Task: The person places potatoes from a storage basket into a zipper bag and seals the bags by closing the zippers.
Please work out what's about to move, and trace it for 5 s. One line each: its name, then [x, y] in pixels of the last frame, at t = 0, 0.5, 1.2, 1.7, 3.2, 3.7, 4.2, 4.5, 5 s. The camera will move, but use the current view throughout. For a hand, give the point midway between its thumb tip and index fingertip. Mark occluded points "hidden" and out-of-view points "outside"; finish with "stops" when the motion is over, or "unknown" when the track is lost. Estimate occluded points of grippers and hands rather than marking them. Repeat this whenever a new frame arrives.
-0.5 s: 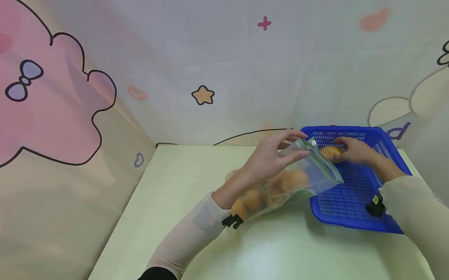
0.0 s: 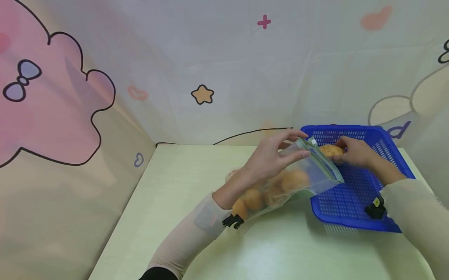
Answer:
yellow potato: [331, 152] [338, 137] [329, 158] [321, 173] hidden hidden hidden hidden hidden
clear zipper bag with green monster print: [282, 184] [283, 183] [282, 183] [283, 184] [273, 174] [276, 172] [271, 168] [263, 153] [260, 162]
left hand: [305, 145] [306, 144] [305, 144] [303, 143] [257, 146] [270, 156] [255, 148] [224, 124] [215, 130]
right hand: [328, 151] [337, 139] [328, 158] [332, 173] [303, 145] [298, 115] [283, 118] [300, 118] [305, 136]

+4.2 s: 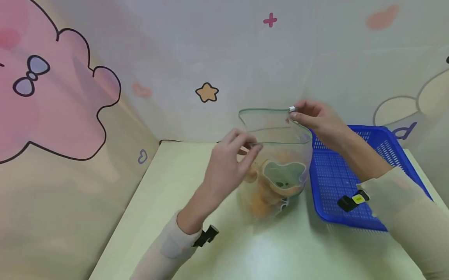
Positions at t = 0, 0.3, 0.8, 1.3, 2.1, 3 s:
clear zipper bag with green monster print: [275, 166] [267, 151] [264, 161] [264, 168] [267, 172] hidden
left hand: [259, 146] [229, 122] [220, 128] [286, 130] [270, 143] unknown
right hand: [288, 117] [305, 117] [310, 135] [299, 138] [310, 146] unknown

